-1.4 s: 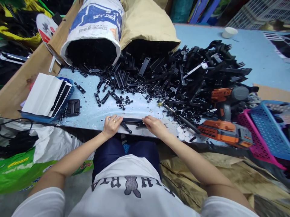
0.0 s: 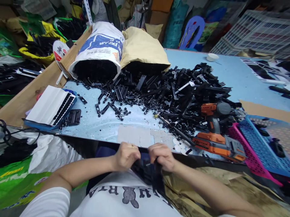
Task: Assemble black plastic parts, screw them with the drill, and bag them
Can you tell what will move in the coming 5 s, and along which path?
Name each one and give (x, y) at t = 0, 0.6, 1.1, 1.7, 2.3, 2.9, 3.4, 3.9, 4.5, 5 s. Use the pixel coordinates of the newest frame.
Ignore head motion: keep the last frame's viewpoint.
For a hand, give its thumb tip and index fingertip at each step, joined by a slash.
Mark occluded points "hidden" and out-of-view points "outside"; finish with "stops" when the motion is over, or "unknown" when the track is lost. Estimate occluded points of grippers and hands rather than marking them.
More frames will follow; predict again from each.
black plastic folding bracket: (144, 167) (138, 118) (130, 111) stops
black plastic folding bracket: hidden hidden (138, 84) (135, 130) (141, 130) (141, 132) (140, 133) (134, 134) (137, 137) (138, 133)
short black plastic link: (82, 99) (82, 99) (81, 98) (91, 101) (125, 127) (125, 131) (124, 130) (126, 136) (127, 137) (129, 129)
left hand: (139, 158)/(139, 164) (147, 120)/(139, 116) (92, 100)/(86, 97) (96, 100)/(95, 99) (126, 125)/(125, 125) (128, 133)/(126, 122) (126, 133)/(124, 126) (131, 137)/(129, 132) (127, 138)/(125, 141) (129, 132)/(131, 126)
right hand: (158, 164)/(152, 166) (157, 98)/(156, 98) (137, 85)/(136, 86) (134, 133)/(131, 125) (128, 134)/(132, 134) unknown

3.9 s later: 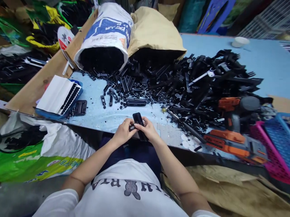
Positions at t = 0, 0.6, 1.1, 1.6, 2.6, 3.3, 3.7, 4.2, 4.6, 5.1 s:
black plastic folding bracket: (140, 126) (143, 129) (144, 126) (140, 123) (132, 124) (130, 126) (132, 124) (131, 123) (133, 125) (134, 126)
short black plastic link: (132, 127) (132, 129) (134, 121) (135, 120) hidden hidden (125, 129) (125, 129) (125, 130) hidden
long black plastic arm: hidden hidden hidden hidden (150, 128) (150, 129) (150, 131) (150, 131) (150, 131) (153, 133)
left hand: (137, 129)/(135, 124) (132, 129)/(131, 132) (134, 124)/(136, 118) (135, 121)/(137, 113) (134, 125)/(139, 121) (142, 133)/(140, 124) (120, 106)/(121, 105) (118, 119)/(121, 119) (122, 122)/(123, 120) (130, 129)/(133, 123)
right hand: (136, 124)/(138, 119) (138, 127)/(141, 121) (143, 120)/(140, 113) (139, 124)/(139, 112) (152, 128)/(153, 125) (150, 132)/(152, 129) (153, 106)/(154, 105) (154, 111)/(153, 108) (146, 122)/(145, 120) (143, 130)/(140, 127)

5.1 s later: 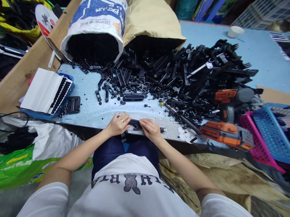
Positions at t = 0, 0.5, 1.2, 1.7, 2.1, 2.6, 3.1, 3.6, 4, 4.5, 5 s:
black plastic folding bracket: (132, 122) (132, 123) (149, 155) (139, 119) (136, 103) stops
long black plastic arm: (152, 129) (149, 128) (163, 165) hidden hidden hidden hidden hidden hidden hidden hidden
black plastic folding bracket: hidden hidden hidden hidden hidden (135, 69) (147, 72) (147, 123) (141, 123) (138, 122) (130, 118)
short black plastic link: hidden hidden (100, 83) (100, 83) (100, 83) (99, 81) (129, 120) (130, 120) (132, 119) (131, 115) hidden
left hand: (129, 126)/(131, 119) (138, 130)/(136, 121) (143, 151)/(143, 151) (145, 125)/(145, 114) (134, 98)/(131, 90) (99, 84)/(98, 81) (129, 123)/(129, 119) (130, 123)/(130, 118) (134, 120)/(137, 114) (130, 119)/(133, 112) (131, 120)/(134, 116)
right hand: (142, 127)/(138, 123) (141, 130)/(139, 122) (164, 149)/(156, 150) (152, 100)/(150, 97) (147, 71)/(147, 73) (135, 77)/(141, 72) (147, 83)/(151, 80) (154, 114)/(159, 110) (143, 116)/(137, 110) (138, 118)/(133, 108) (154, 91)/(158, 86)

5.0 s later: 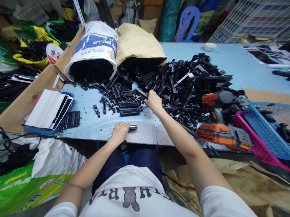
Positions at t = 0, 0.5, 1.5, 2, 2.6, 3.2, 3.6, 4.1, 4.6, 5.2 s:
black plastic folding bracket: (128, 127) (127, 130) (129, 129) (129, 128) (129, 128) (130, 129) (131, 130) (131, 131) (132, 131) (143, 170)
long black plastic arm: (144, 94) (145, 134) (146, 133) (146, 133) (146, 133) (148, 133) (147, 133) (146, 133) (146, 133) (156, 179)
left hand: (128, 129)/(131, 125) (138, 136)/(136, 127) (113, 110)/(113, 109) (116, 125)/(118, 125) (119, 128)/(121, 127) (133, 136)/(133, 128) (138, 136)/(135, 127) (137, 138)/(135, 127) (139, 137)/(134, 128) (140, 157)/(135, 154)
right hand: (146, 100)/(149, 96) (143, 137)/(146, 134) (149, 107)/(148, 107) (148, 113)/(147, 112) (141, 128)/(141, 130) (141, 134)/(138, 129) (141, 136)/(139, 127) (142, 136)/(138, 128) (143, 136)/(139, 129) (158, 178)/(154, 167)

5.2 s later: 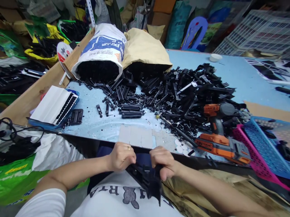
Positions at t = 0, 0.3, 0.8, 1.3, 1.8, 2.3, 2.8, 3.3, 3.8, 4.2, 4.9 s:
black plastic folding bracket: (143, 174) (146, 164) (131, 119) stops
black plastic folding bracket: hidden hidden (147, 88) (135, 134) (129, 134) (136, 131) (135, 128) (133, 128) (131, 132) (133, 133) (136, 133)
short black plastic link: (99, 111) (99, 111) (99, 111) (97, 106) (117, 124) (124, 129) (128, 127) (127, 128) (127, 139) (129, 140) (130, 139)
left hand: (139, 161)/(135, 157) (144, 149)/(144, 142) (131, 120)/(130, 114) (99, 108)/(96, 107) (119, 125)/(121, 121) (127, 131)/(127, 122) (130, 130)/(131, 120) (128, 127)/(131, 120) (125, 133)/(125, 129) (127, 133)/(129, 129) (126, 136)/(126, 130)
right hand: (157, 183)/(153, 172) (135, 133)/(132, 129) (148, 91)/(147, 88) (145, 135)/(148, 131) (127, 137)/(126, 129) (134, 130)/(131, 120) (134, 132)/(135, 118) (130, 135)/(136, 120) (130, 135)/(129, 130) (134, 138)/(134, 131) (128, 133)/(129, 134)

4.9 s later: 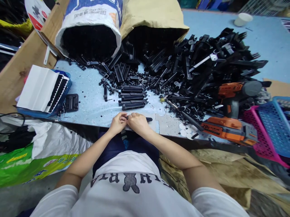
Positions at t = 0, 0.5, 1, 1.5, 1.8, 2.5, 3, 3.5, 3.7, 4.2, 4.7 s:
left hand: (127, 122)/(128, 116) (130, 119)/(128, 116) (127, 115)/(128, 114) (139, 117)/(139, 116) (138, 116)/(137, 117) (136, 117)/(137, 117) (118, 111)/(119, 112) (127, 111)/(127, 117) (131, 116)/(130, 113) (131, 121)/(133, 117) (138, 121)/(143, 117)
right hand: (130, 119)/(131, 119) (142, 115)/(141, 116) (143, 114)/(142, 116) (143, 115)/(142, 116) (142, 116)/(141, 116) (140, 117)/(139, 117) (141, 117)/(139, 117) (137, 120)/(137, 116) (137, 121)/(138, 115) (139, 122)/(133, 117) (169, 79)/(175, 74)

